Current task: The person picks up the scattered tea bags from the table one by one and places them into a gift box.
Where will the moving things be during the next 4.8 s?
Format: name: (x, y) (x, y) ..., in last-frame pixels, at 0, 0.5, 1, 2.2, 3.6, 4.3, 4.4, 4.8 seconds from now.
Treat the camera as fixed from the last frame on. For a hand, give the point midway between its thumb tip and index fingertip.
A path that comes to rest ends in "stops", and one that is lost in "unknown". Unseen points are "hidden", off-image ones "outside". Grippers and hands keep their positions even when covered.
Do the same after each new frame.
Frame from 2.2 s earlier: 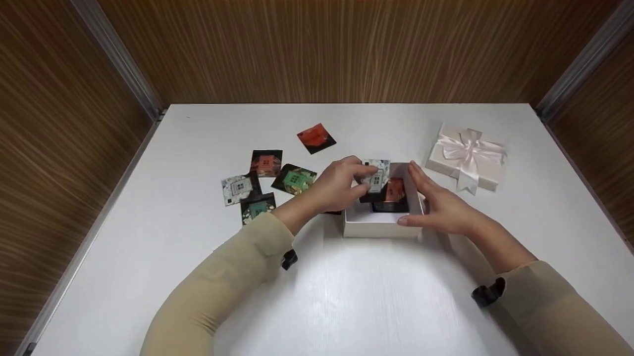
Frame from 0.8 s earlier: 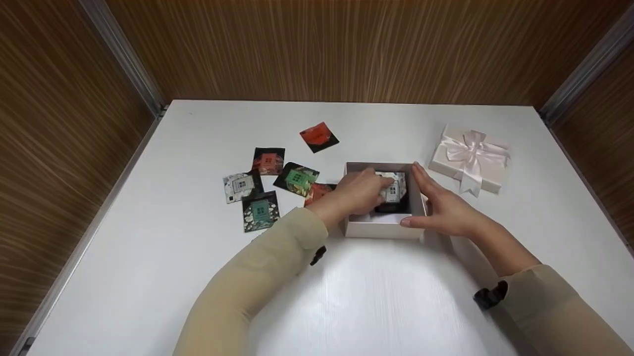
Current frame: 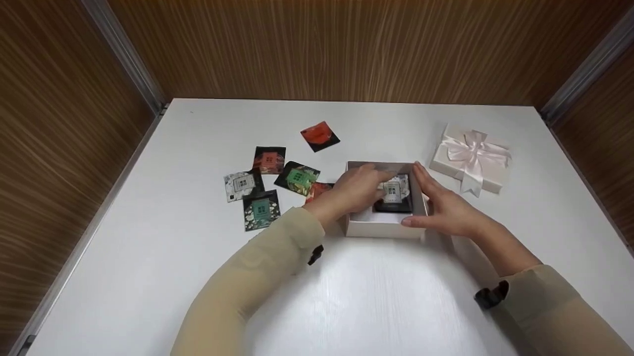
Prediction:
white and black tea bag: (244, 185) (244, 185) (244, 185) (243, 184) (235, 182) (233, 182) (230, 183) (224, 187)
left hand: (397, 179) (351, 149) (274, 147) (243, 174) (239, 173) (231, 168) (230, 167) (228, 172)

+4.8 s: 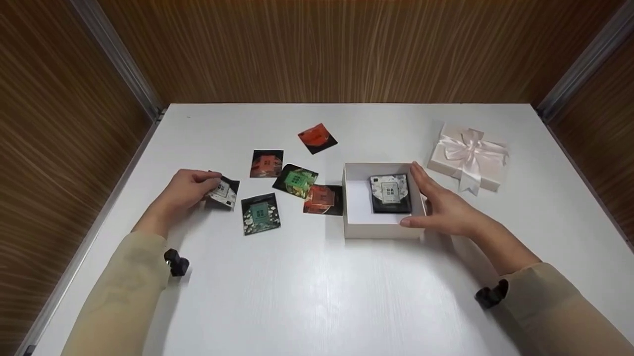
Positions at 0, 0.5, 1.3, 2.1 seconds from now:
white and black tea bag: (222, 192) (216, 185) (262, 151) (352, 153)
left hand: (226, 177) (221, 170) (267, 142) (358, 146)

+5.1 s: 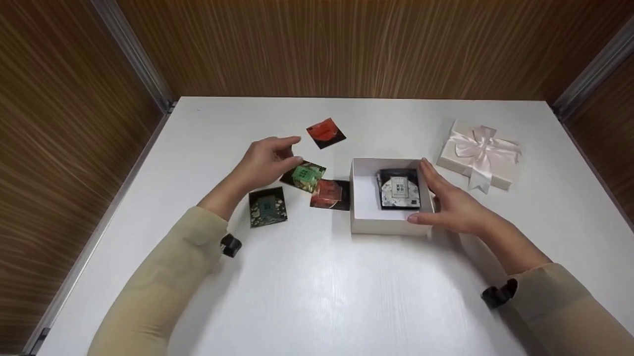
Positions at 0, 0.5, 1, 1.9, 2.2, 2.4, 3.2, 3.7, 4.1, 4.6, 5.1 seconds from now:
teal floral tea bag: (267, 207) (267, 207) (267, 207) (267, 206) (267, 205) (267, 204) (264, 182) (291, 157) (338, 150) (381, 161) (396, 177)
left hand: (307, 147) (267, 178) (270, 194) (271, 199) (271, 198) (271, 197) (264, 170) (294, 150) (339, 144) (383, 153) (399, 166)

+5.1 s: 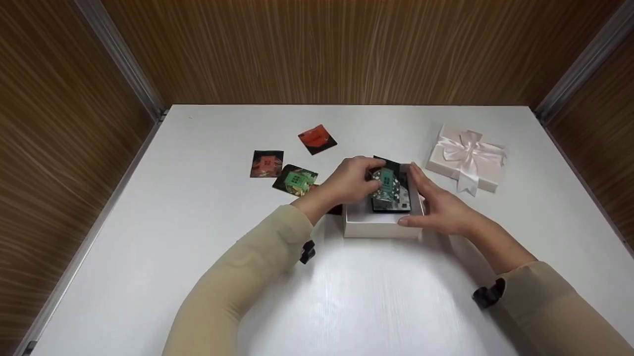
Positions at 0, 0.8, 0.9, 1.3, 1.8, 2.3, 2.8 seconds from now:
teal floral tea bag: (386, 181) (392, 191) stops
left hand: (389, 170) (393, 180) (393, 181) (393, 184) (393, 187) (394, 180) (360, 142)

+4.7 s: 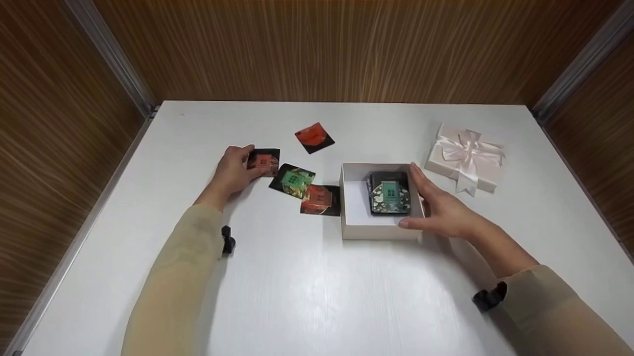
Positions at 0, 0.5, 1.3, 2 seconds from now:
reddish-brown and black tea bag: (263, 162) (263, 162) (254, 164) (250, 152)

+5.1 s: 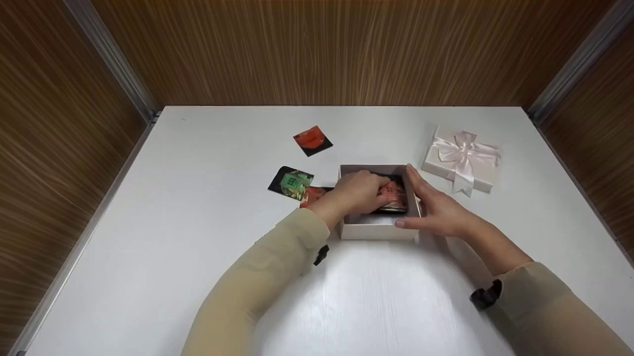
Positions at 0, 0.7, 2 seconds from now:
left hand: (395, 188) (395, 186) (316, 142)

